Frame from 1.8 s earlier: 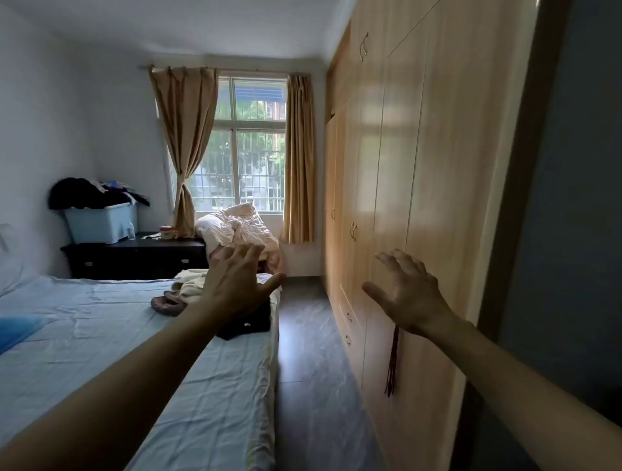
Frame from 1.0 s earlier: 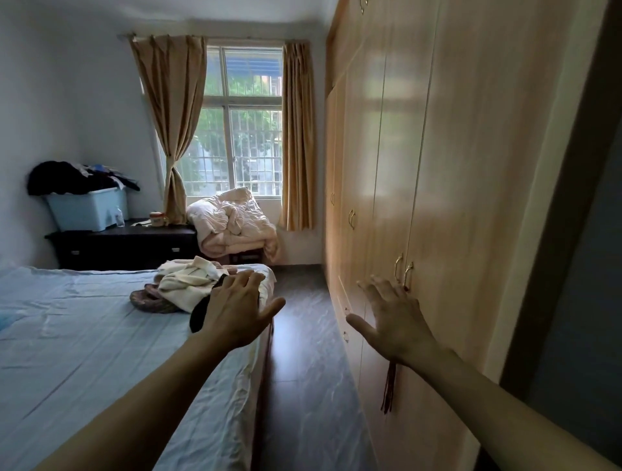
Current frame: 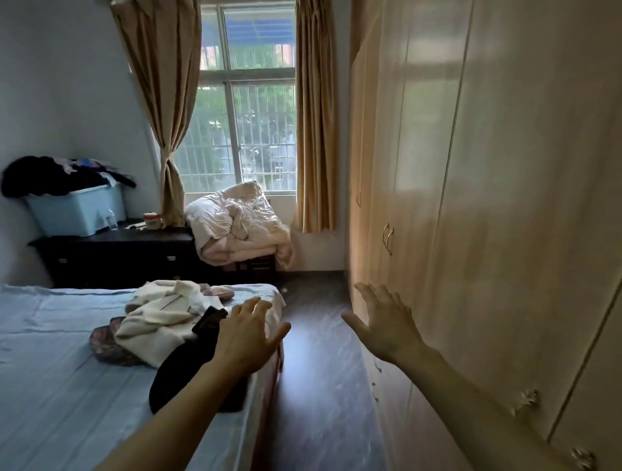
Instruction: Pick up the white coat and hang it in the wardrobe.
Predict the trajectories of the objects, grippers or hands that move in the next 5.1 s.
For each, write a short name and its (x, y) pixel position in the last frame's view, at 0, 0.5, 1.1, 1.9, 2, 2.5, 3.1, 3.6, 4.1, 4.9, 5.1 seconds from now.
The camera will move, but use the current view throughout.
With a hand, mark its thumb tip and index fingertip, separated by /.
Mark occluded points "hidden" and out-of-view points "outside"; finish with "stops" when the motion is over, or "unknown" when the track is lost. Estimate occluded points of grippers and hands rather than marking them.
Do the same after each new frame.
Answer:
left hand: (288, 325)/(269, 304) (283, 264)/(273, 260) (296, 234)/(289, 229) (289, 209)/(283, 207) (287, 206)/(281, 205) (266, 211)/(257, 211) (232, 217)/(224, 220) (210, 235)/(204, 239) (199, 249)/(197, 256) (197, 270)/(199, 278) (197, 276)/(200, 284)
right hand: (342, 310)/(356, 281) (319, 262)/(328, 247) (317, 227)/(324, 221) (305, 206)/(307, 202) (301, 203)/(303, 198) (277, 204)/(275, 201) (240, 210)/(232, 207) (211, 222)/(201, 222) (185, 239)/(173, 242) (179, 259)/(169, 264) (176, 266)/(168, 274)

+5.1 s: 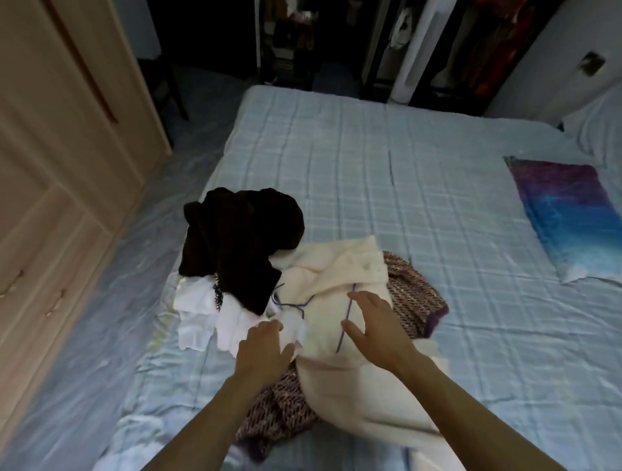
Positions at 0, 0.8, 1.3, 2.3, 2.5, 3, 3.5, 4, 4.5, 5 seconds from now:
white coat on purple hanger: (335, 340) (335, 340) (335, 340) (380, 347) (386, 348) (403, 416) outside outside outside outside
left hand: (293, 342)/(281, 325) (319, 372)/(301, 364) (315, 369)/(305, 364) (332, 350)/(329, 339) (335, 342)/(333, 328) (312, 388)/(322, 354) outside outside unknown
right hand: (343, 320)/(350, 293) (350, 282)/(329, 275) (351, 286)/(324, 275) (382, 277)/(377, 269) (398, 268)/(393, 258) (466, 289)/(450, 271) (544, 327)/(554, 315) outside outside unknown

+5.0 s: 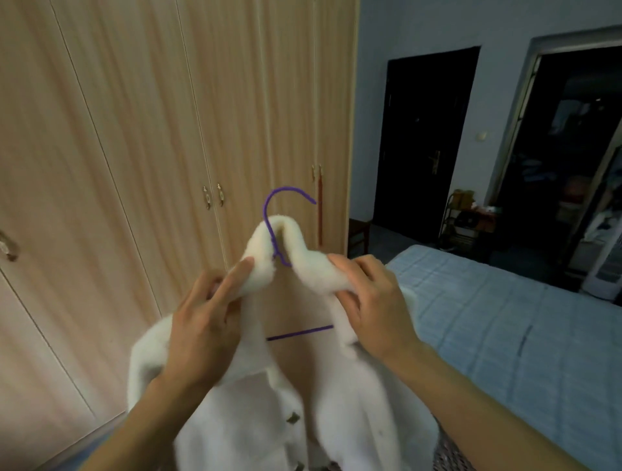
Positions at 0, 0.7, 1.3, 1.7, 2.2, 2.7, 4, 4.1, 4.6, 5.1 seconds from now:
white coat on purple hanger: (287, 374) (122, 349) (55, 348) (82, 303) (4, 294) outside (28, 270) (23, 270) (7, 275) (12, 290)
left wooden wardrobe door: (29, 388) (29, 388) (29, 388) (29, 388) (29, 388) (29, 388) (29, 388) (29, 388) outside outside
left hand: (234, 294)/(247, 262) (36, 298)/(53, 257) outside outside/(9, 251) outside outside outside outside outside outside
right hand: (338, 287)/(333, 256) (261, 265)/(251, 252) (180, 261)/(174, 256) (140, 245)/(126, 232) (61, 240)/(49, 239) outside (60, 246)/(42, 236) (57, 245)/(38, 235) (47, 250)/(30, 241) (51, 268)/(26, 257)

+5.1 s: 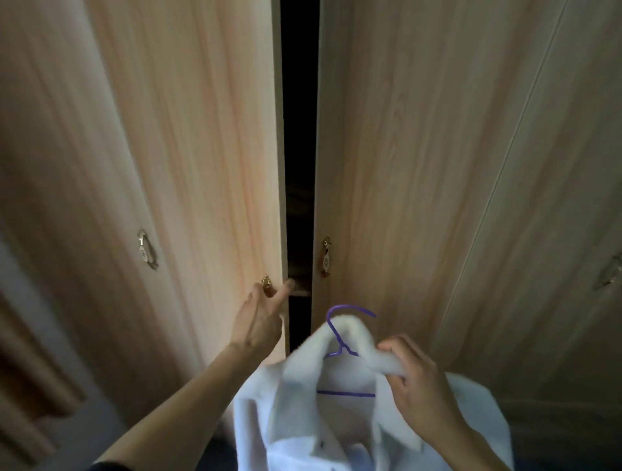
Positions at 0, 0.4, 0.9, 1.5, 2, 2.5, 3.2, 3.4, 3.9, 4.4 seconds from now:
white coat on purple hanger: (345, 413) (313, 470) outside outside outside outside outside outside (250, 370) (234, 334)
left wooden wardrobe door: (214, 194) (197, 198) (139, 216) (48, 208) (37, 212) stops
right wooden wardrobe door: (408, 189) (408, 189) (408, 189) (408, 189) (408, 189) (408, 189) (408, 189) (408, 189) (408, 189) (426, 180)
left hand: (267, 316)/(287, 280) (240, 340)/(264, 302) (123, 406)/(159, 357) outside outside outside/(78, 410) (218, 415)/(232, 377) (231, 402)/(240, 368) (223, 328)/(231, 300) (206, 309)/(221, 283)
right hand: (394, 376)/(376, 353) (370, 412)/(350, 391) (269, 427)/(245, 410) (206, 431)/(166, 414) (190, 441)/(146, 427) (198, 439)/(172, 415) (324, 397)/(315, 371) (331, 379)/(323, 357) (306, 325)/(300, 299) (299, 260)/(294, 255)

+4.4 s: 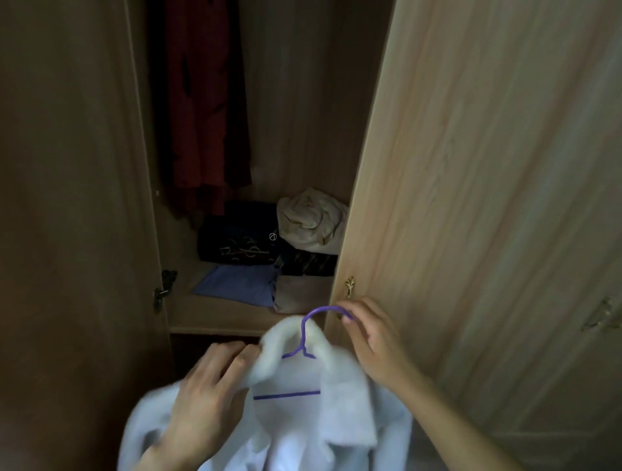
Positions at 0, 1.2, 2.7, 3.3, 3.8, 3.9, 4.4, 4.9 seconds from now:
white coat on purple hanger: (282, 418) (273, 433) outside outside outside outside (342, 340) (313, 254)
right wooden wardrobe door: (471, 228) (466, 239) outside outside stops
left hand: (241, 382)/(259, 346) (225, 374)/(254, 339) outside/(591, 469) outside/(544, 432) (439, 410)/(451, 376) (424, 394)/(435, 360) (296, 243)/(314, 209) (257, 163)/(269, 118)
right hand: (348, 315)/(337, 306) (375, 343)/(374, 331) outside outside (602, 468)/(602, 405) (569, 435)/(569, 384) (437, 275)/(443, 235) (390, 176)/(394, 136)

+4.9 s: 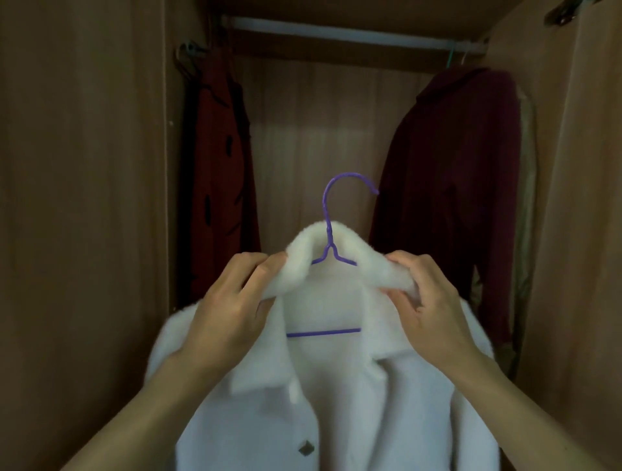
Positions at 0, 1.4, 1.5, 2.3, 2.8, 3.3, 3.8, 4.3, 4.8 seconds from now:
white coat on purple hanger: (326, 379) (263, 180) (259, 174) (235, 123) (230, 129) (233, 150) (211, 180) stops
left hand: (267, 291)/(277, 255) (252, 121)/(252, 105) (249, 114)/(248, 100) (223, 43)/(229, 32) (235, 53)/(238, 44) (244, 94)/(244, 60) (230, 116)/(224, 82) (236, 168)/(227, 138) (240, 205)/(223, 183)
right hand: (391, 291)/(388, 259) (301, 140)/(304, 124) (295, 135)/(298, 118) (259, 68)/(260, 56) (255, 81)/(256, 71) (255, 111)/(262, 94) (230, 127)/(237, 113) (234, 181)/(241, 166) (250, 198)/(253, 181)

